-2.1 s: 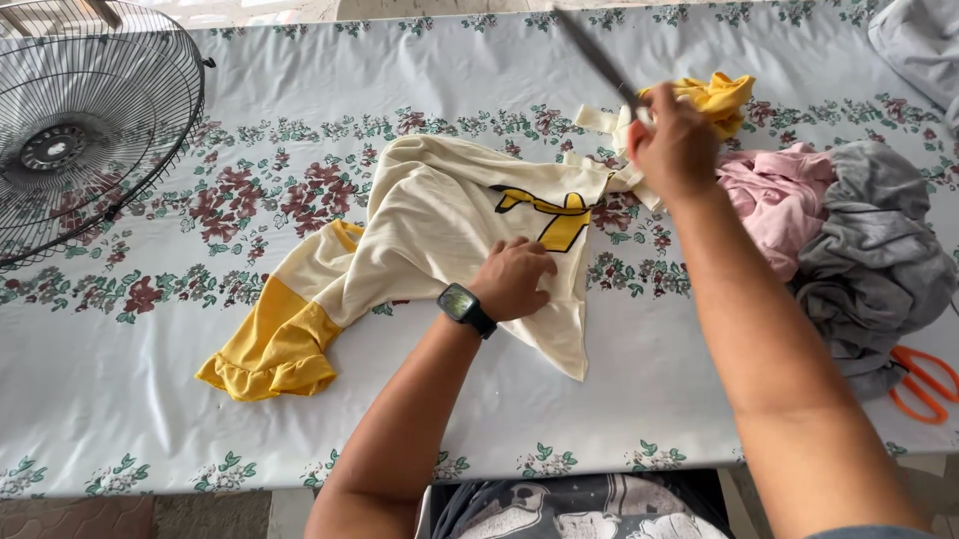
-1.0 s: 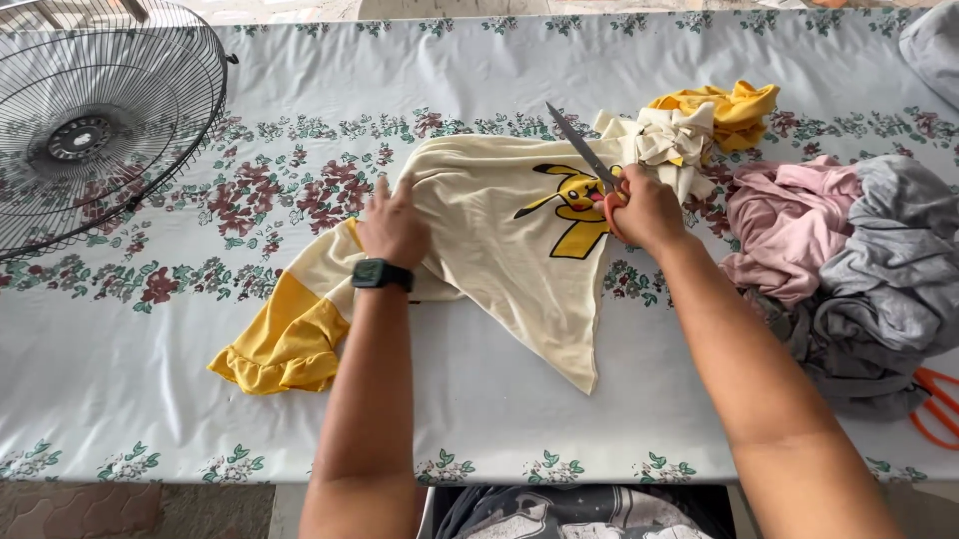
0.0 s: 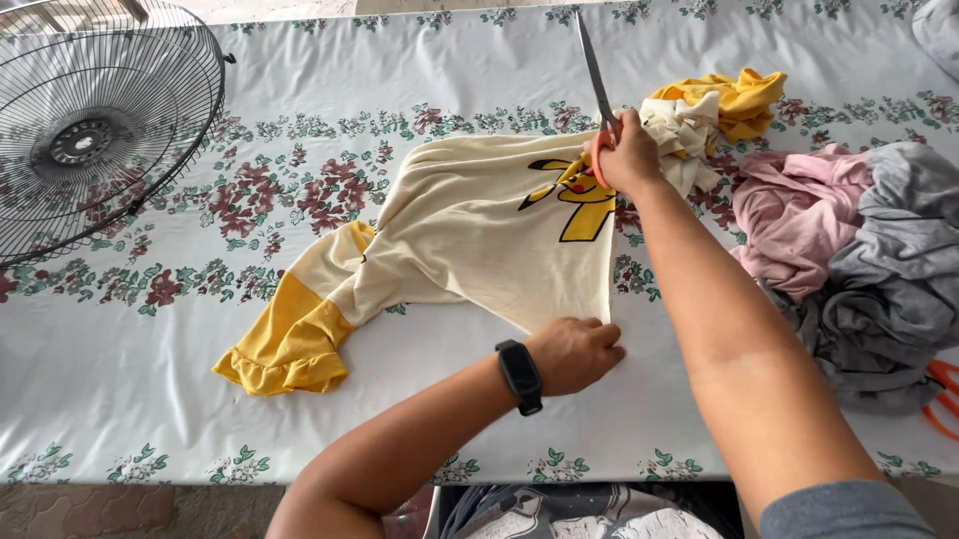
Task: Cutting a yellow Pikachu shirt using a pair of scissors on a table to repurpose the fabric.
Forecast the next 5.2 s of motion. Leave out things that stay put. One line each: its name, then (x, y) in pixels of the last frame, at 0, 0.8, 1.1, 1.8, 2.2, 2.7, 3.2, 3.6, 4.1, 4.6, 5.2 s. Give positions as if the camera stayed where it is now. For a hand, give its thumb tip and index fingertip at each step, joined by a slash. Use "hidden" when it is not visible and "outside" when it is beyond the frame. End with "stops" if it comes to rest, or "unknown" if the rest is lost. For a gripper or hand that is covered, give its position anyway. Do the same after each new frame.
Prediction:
orange-handled scissors: (608, 123) (602, 147) (604, 134) (610, 148) (625, 177) (600, 253) (581, 259) (580, 258) (580, 264) (580, 260) (584, 256)
left hand: (609, 355)/(605, 355) (558, 330)/(581, 278) (580, 323)/(610, 303) (578, 296)/(575, 298) (607, 276)/(594, 279) (561, 183)/(564, 174) (571, 187)/(570, 175) (555, 185)/(555, 178) (555, 187)/(554, 200) (553, 187)/(552, 190) (557, 199)/(558, 204)
right hand: (590, 139)/(607, 129) (604, 168)/(617, 153) (606, 150)/(617, 138) (620, 170)/(627, 156) (601, 180)/(611, 179) (590, 261)/(590, 282) (566, 256)/(557, 294) (563, 269)/(567, 291) (562, 277)/(563, 291) (563, 272)/(561, 289) (575, 264)/(563, 285)

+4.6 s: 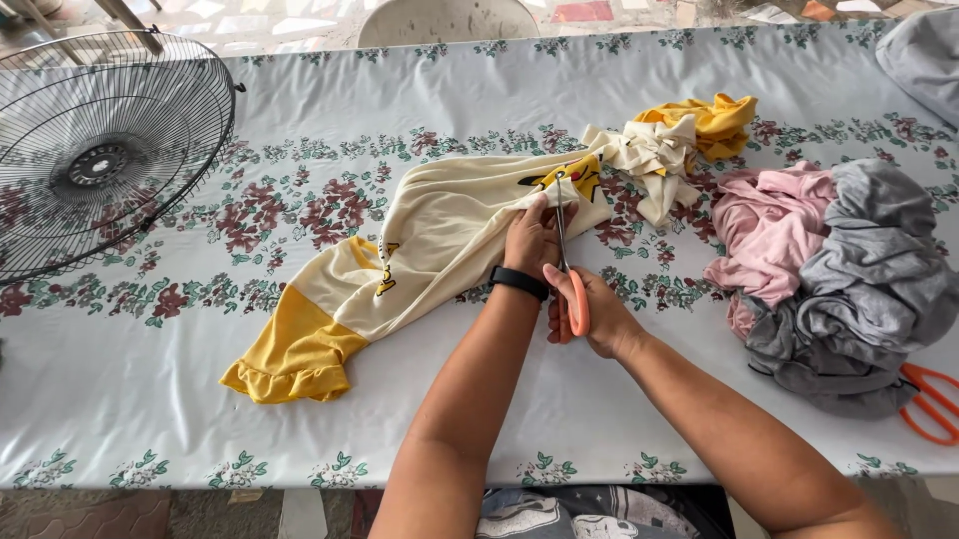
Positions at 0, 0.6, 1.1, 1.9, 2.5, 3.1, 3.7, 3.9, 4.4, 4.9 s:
orange-handled scissors: (563, 260) (567, 256) (570, 268) (577, 271) (577, 277) (587, 283) (595, 282) (592, 285) (599, 288) (608, 278)
left hand: (540, 195)/(540, 199) (544, 207)/(545, 212) (552, 216)/(553, 215) (561, 227)/(564, 229) (561, 227)/(561, 229) (573, 254)/(564, 264) (583, 273)/(574, 277) (581, 279)/(578, 285) (576, 294)/(583, 295) (584, 312)/(589, 312)
right hand: (547, 271)/(547, 289) (558, 263)/(548, 284) (555, 273)/(556, 302) (563, 273)/(560, 302) (563, 280)/(563, 313) (575, 284)/(575, 318) (584, 279)/(581, 314) (584, 289)/(585, 317) (589, 286)/(589, 315) (594, 273)/(595, 301)

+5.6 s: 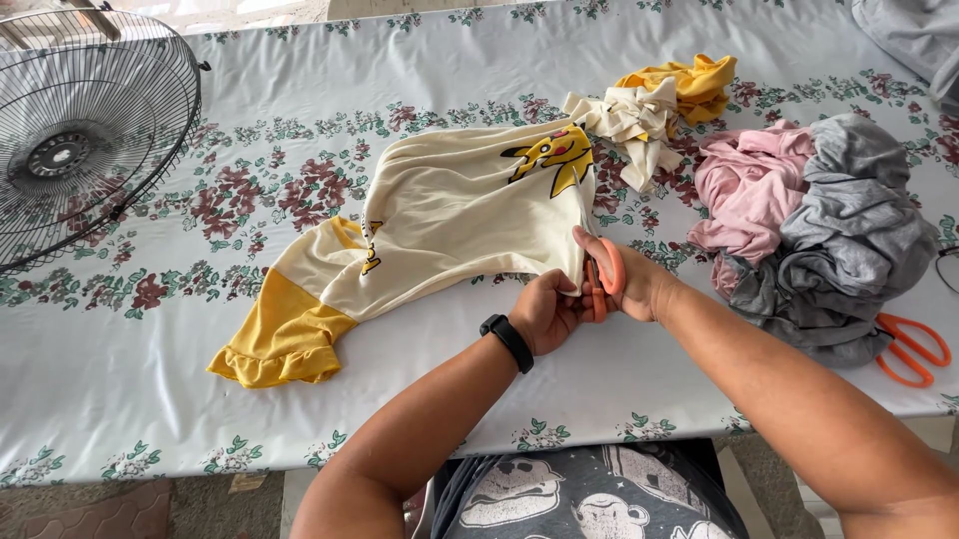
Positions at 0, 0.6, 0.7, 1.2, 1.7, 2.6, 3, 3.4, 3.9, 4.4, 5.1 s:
orange-handled scissors: (592, 234) (589, 219) (589, 220) (591, 215) (586, 225) (580, 215) (588, 214) (590, 214) (584, 213) (586, 209) (582, 203)
left hand: (571, 286)/(576, 286) (572, 289)/(577, 295) (570, 289)/(572, 299) (575, 306)/(596, 311) (586, 317)/(613, 318) (574, 310)/(574, 301) (568, 326)/(600, 295) (566, 338)/(607, 290) (571, 351)/(620, 308) (576, 355)/(623, 313) (610, 315)/(627, 303)
right hand: (576, 226)/(579, 253) (572, 215)/(573, 246) (569, 211)/(571, 240) (579, 215)/(580, 242) (581, 229)/(581, 249) (564, 214)/(576, 232) (571, 212)/(586, 243) (579, 210)/(593, 240) (568, 209)/(580, 248) (569, 200)/(580, 240) (567, 196)/(578, 233)

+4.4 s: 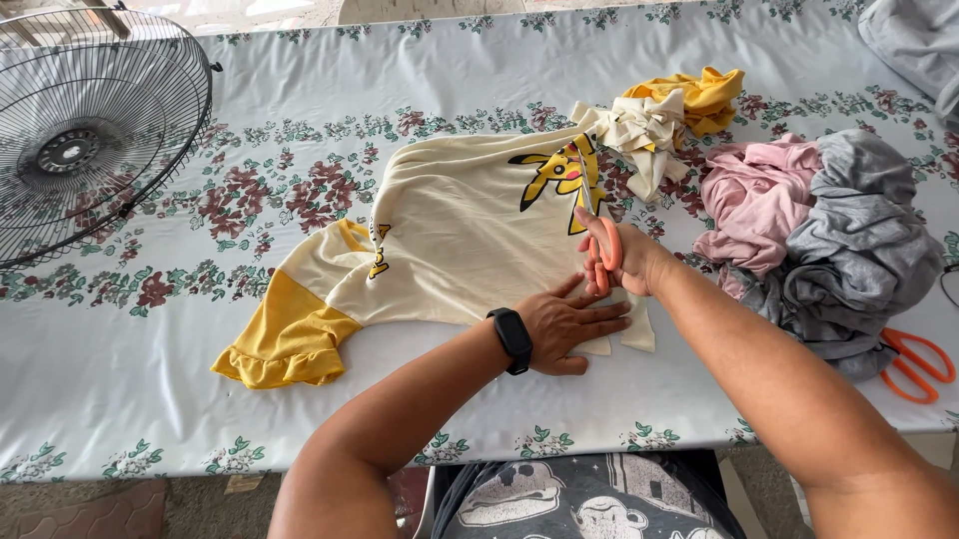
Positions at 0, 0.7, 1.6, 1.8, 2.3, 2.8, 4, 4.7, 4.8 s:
orange-handled scissors: (593, 214) (590, 208) (592, 219) (592, 217) (596, 215) (601, 210) (596, 180) (587, 159) (592, 150)
left hand: (580, 360)/(628, 319) (616, 321)/(633, 309) (623, 341)/(625, 342) (623, 341)/(626, 344) (626, 350)/(630, 350) (628, 358)/(634, 360) (629, 365)/(636, 362) stops
right hand: (577, 205)/(586, 245) (575, 202)/(585, 238) (576, 213)/(583, 251) (577, 209)/(582, 247) (579, 208)/(586, 247) (584, 201)/(589, 243) (575, 175)/(584, 206) (562, 158)/(575, 176) (564, 150)/(580, 167)

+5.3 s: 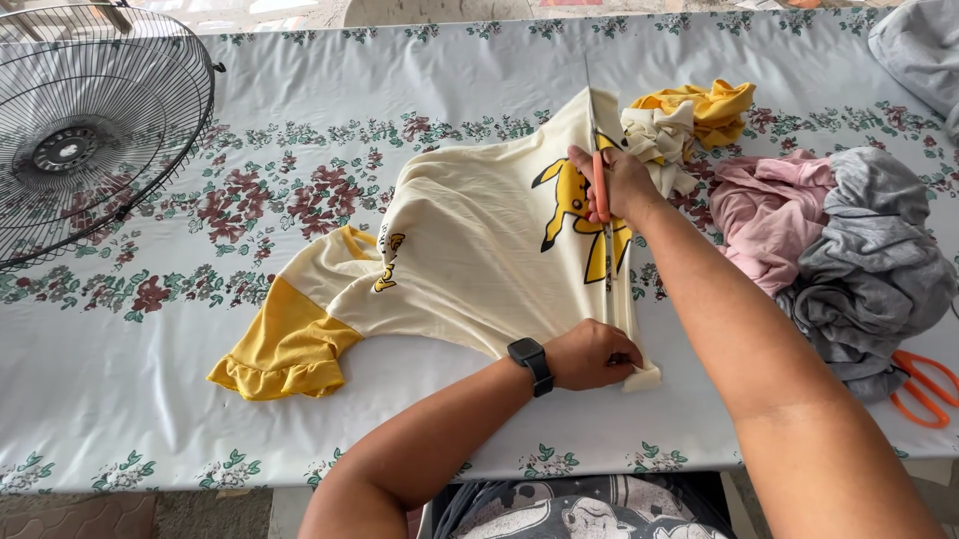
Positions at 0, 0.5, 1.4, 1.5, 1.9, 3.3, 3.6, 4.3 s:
orange-handled scissors: (596, 147) (603, 137) (624, 130) (621, 173) (589, 205) (600, 157) (595, 149) (730, 126)
cream fabric strip with yellow print: (623, 247) (626, 245) (607, 257) (605, 256) (607, 260) (667, 132) stops
left hand: (628, 370)/(634, 368) (626, 368)/(635, 368) (628, 366)/(637, 360) (616, 325)/(629, 316) (586, 266)/(590, 255) (500, 241)/(520, 219) (459, 189)/(465, 148) (455, 192)/(440, 184)
right hand: (570, 152)/(585, 171) (580, 137)/(598, 160) (593, 136)/(617, 147) (602, 183)/(612, 190) (597, 241)/(590, 217) (598, 174)/(612, 159) (590, 170)/(598, 155) (679, 146)/(709, 140)

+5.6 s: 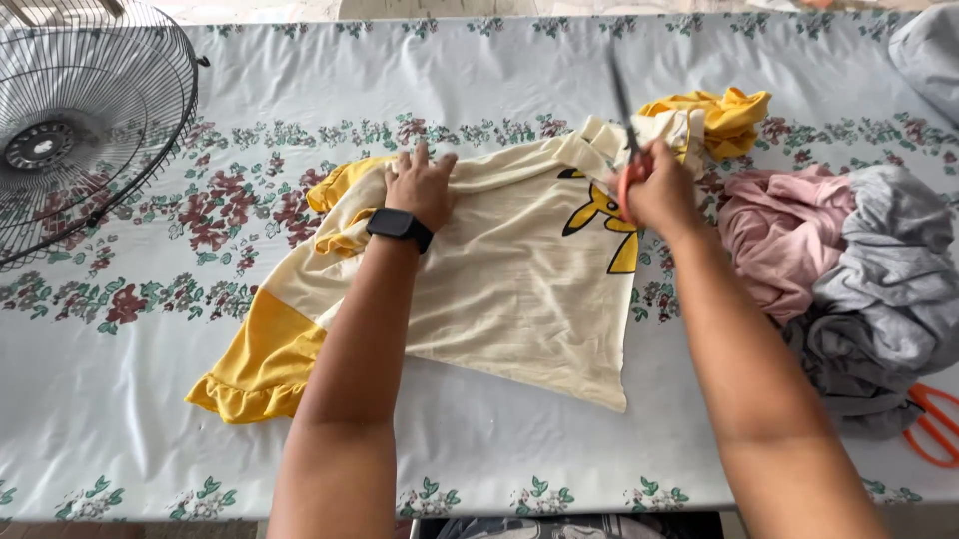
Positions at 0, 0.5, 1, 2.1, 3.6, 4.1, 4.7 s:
orange-handled scissors: (632, 145) (619, 128) (620, 132) (628, 141) (601, 131) (601, 130) (600, 159)
left hand: (453, 195)/(449, 159) (409, 205)/(401, 168) (471, 183)/(479, 182) (481, 201)/(440, 129) (587, 355)/(583, 364) (600, 365)/(595, 363) (586, 391)/(620, 337)
right hand: (614, 180)/(633, 161) (620, 155)/(636, 110) (609, 163)/(614, 148) (613, 166)/(624, 154) (589, 157)/(599, 153) (581, 158)/(599, 151) (576, 189)/(586, 175)

